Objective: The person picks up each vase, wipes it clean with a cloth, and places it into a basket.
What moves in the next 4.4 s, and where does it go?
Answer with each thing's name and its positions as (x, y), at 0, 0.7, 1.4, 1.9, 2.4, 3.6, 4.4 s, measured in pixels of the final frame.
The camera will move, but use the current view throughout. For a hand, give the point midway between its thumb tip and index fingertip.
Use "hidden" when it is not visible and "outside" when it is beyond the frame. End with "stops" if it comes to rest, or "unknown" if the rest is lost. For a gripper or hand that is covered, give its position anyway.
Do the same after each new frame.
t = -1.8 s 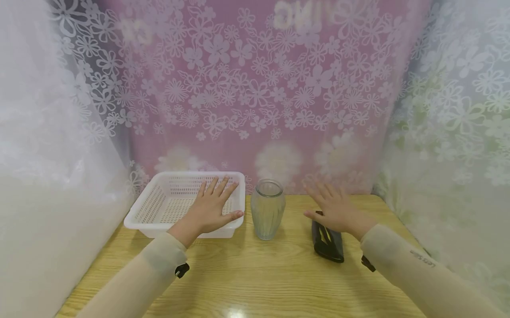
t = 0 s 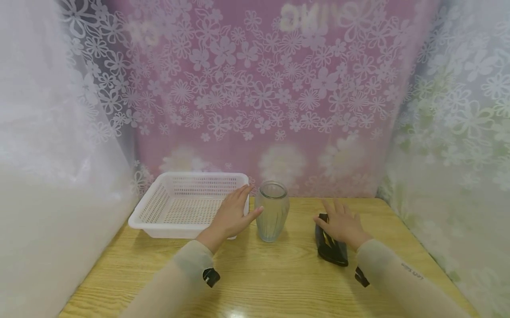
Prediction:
dark gray folded cloth: (331, 242) (331, 242) (326, 239) (325, 240) (325, 238) (312, 209) (291, 195)
left hand: (263, 195) (269, 188) (273, 185) (277, 188) stops
right hand: (321, 208) (328, 212) (325, 219) (324, 224) (324, 219) (313, 183) (300, 179)

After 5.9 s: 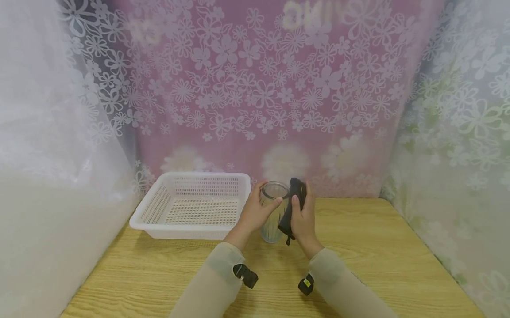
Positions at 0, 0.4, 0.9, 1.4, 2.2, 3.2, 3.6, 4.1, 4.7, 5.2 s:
dark gray folded cloth: (292, 208) (292, 214) (289, 222) (288, 230) (293, 234) (306, 207) (299, 199) (290, 200) (290, 204) (291, 209)
right hand: (306, 187) (308, 191) (307, 199) (303, 207) (303, 211) (321, 181) (312, 178) (301, 182) (302, 184) (305, 186)

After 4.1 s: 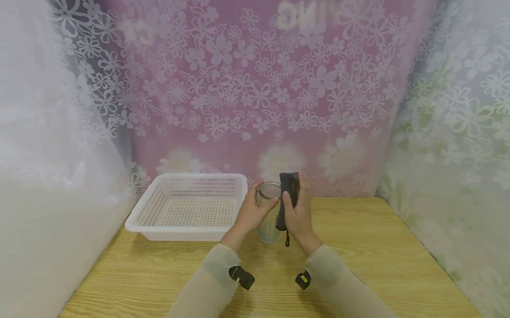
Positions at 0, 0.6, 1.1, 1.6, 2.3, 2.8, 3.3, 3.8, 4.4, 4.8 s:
dark gray folded cloth: (287, 201) (287, 204) (287, 209) (287, 215) (286, 224) (285, 230) (285, 234) (289, 232) (298, 214) (299, 208)
right hand: (298, 182) (298, 184) (301, 186) (303, 192) (302, 199) (297, 203) (296, 208) (300, 207) (314, 191) (315, 182)

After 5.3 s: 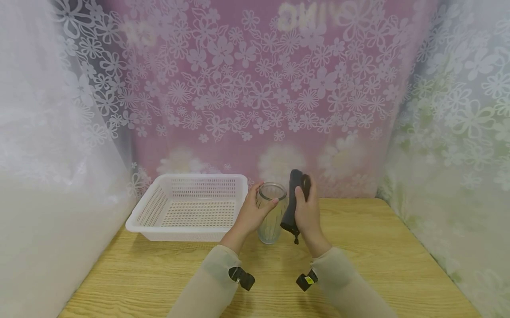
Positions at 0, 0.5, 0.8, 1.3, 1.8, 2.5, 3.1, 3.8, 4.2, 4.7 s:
dark gray folded cloth: (294, 201) (286, 201) (286, 201) (287, 202) (288, 210) (287, 219) (286, 227) (285, 232) stops
right hand: (309, 178) (297, 180) (296, 180) (300, 180) (303, 185) (302, 194) (300, 201) (296, 206) stops

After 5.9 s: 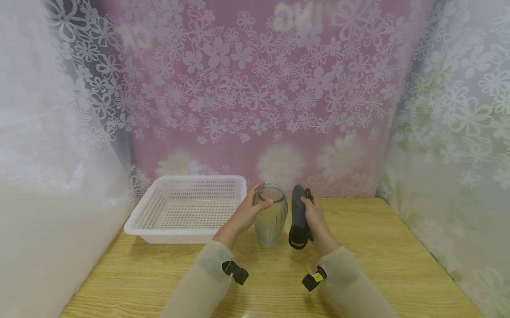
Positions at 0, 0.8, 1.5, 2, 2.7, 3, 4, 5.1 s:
dark gray folded cloth: (299, 217) (301, 211) (303, 209) (301, 208) (291, 203) (286, 203) (286, 205) (288, 213)
right hand: (312, 193) (316, 185) (317, 183) (314, 181) (303, 182) (297, 182) (296, 180) (298, 188)

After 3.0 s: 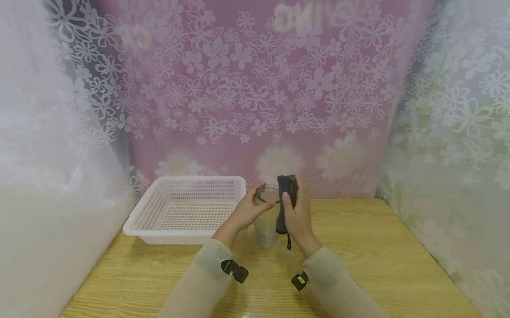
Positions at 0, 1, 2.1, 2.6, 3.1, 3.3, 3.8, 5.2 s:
dark gray folded cloth: (285, 204) (286, 206) (287, 214) (286, 220) (285, 229) (285, 232) (286, 235) (298, 212)
right hand: (296, 183) (295, 181) (298, 189) (297, 194) (294, 203) (291, 206) (286, 210) (309, 185)

